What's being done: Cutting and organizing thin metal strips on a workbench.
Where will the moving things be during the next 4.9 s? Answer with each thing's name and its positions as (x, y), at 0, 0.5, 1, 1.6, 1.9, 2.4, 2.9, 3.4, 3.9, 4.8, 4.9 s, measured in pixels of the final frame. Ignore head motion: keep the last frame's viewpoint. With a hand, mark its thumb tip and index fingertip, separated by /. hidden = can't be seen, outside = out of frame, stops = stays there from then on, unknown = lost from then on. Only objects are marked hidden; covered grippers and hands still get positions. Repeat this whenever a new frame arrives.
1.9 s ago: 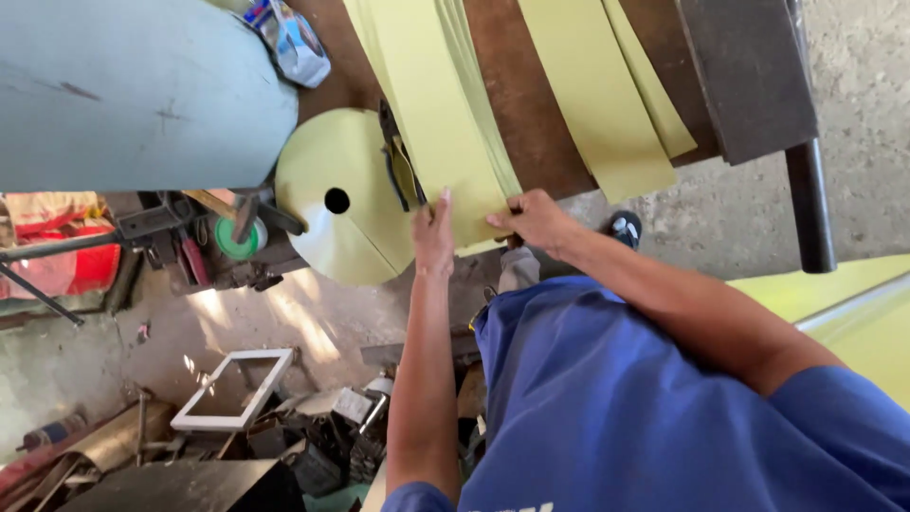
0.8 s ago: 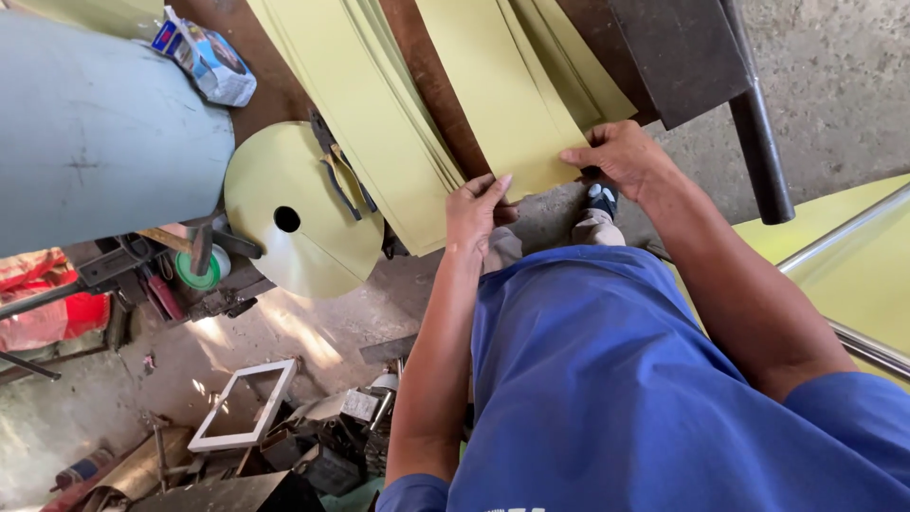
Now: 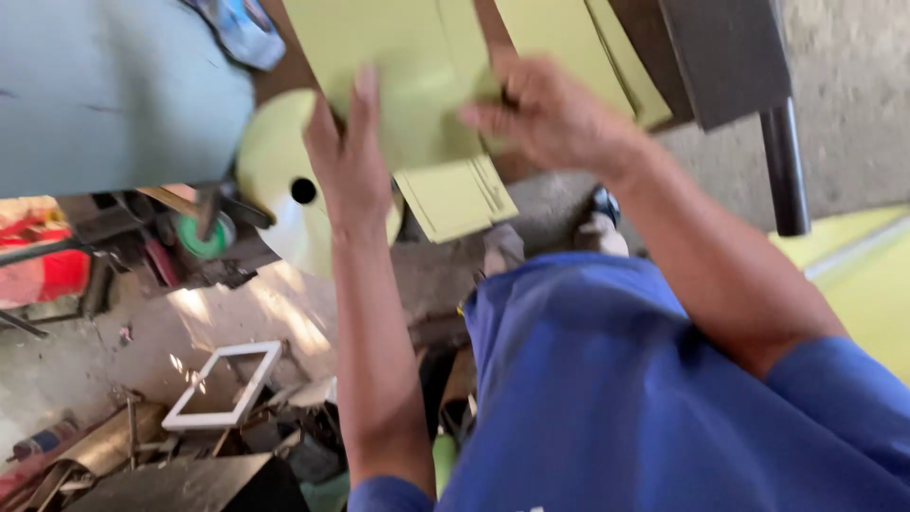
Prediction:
bunch of yellow metal strips: (398, 74) (379, 122) (380, 96) (380, 96) (380, 96) (380, 96) (380, 96) (380, 96) (380, 96) hidden hidden
bunch of yellow metal strips: (557, 40) (557, 40) (552, 60) (554, 47) (548, 43) (512, 57) (520, 59) (517, 55) (487, 50) (377, 89) (374, 97)
left hand: (374, 77)/(386, 76) (392, 193)/(399, 212) (536, 129)/(520, 131) (533, 107)/(531, 111) (523, 78)/(515, 95) (499, 101)/(489, 113) (490, 97)/(488, 106) (506, 90)/(508, 97) (480, 83)/(477, 93) (407, 198)/(390, 202) (412, 182)/(389, 182)
right hand: (465, 114)/(467, 108) (454, 204)/(453, 204) (596, 109)/(618, 86) (607, 85)/(615, 81) (597, 69)/(602, 72) (579, 100)/(608, 84) (613, 60)/(623, 59) (584, 74)/(588, 70) (563, 52)/(578, 69) (462, 194)/(481, 185) (504, 153)/(520, 146)

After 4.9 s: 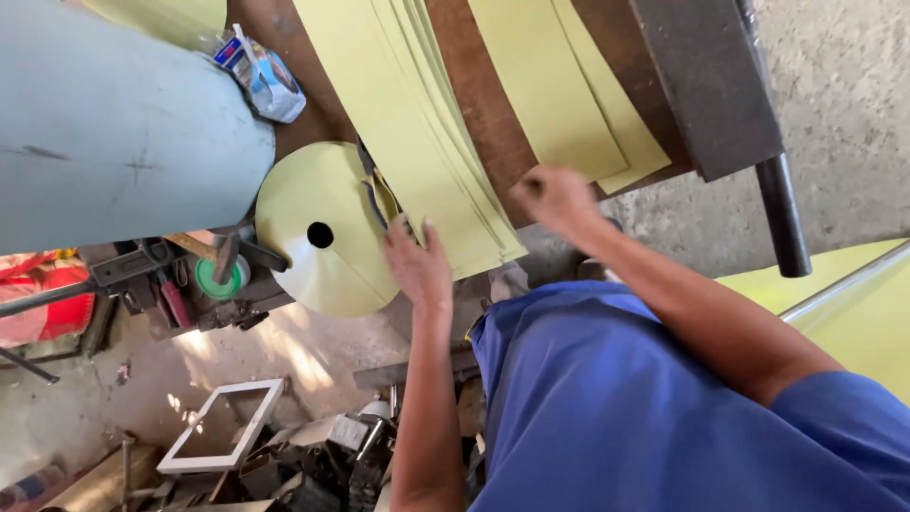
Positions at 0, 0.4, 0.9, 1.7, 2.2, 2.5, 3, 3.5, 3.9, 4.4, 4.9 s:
bunch of yellow metal strips: (546, 88) (542, 88) (560, 93) (550, 80) (438, 94) (407, 141) (402, 129) (402, 129) (402, 129) (402, 129) hidden
yellow metal strip: hidden hidden hidden (543, 163) (543, 163) (543, 163) (543, 163) (510, 79) (496, 95) (506, 108) (389, 152)
yellow metal strip: (617, 102) (617, 102) (617, 102) (617, 102) (617, 102) (617, 102) (617, 102) (592, 70) (578, 94) (521, 112) (387, 159)
left hand: (434, 212)/(412, 211) (538, 147)/(537, 154) (527, 148)/(523, 150) (531, 104)/(539, 107) (417, 80)/(425, 72) (425, 205)/(428, 213) (497, 160)/(478, 159) (495, 124)/(486, 134) (485, 148)/(484, 153) (488, 133)/(499, 139) (423, 220)/(429, 232)
right hand: (520, 186)/(534, 181) (589, 146)/(614, 126) (628, 102)/(627, 104) (617, 73)/(611, 70) (476, 100)/(477, 100) (465, 218)/(464, 222) (556, 147)/(573, 138) (594, 119)/(621, 100) (589, 138)/(606, 131) (528, 128)/(526, 136) (459, 216)/(461, 226)

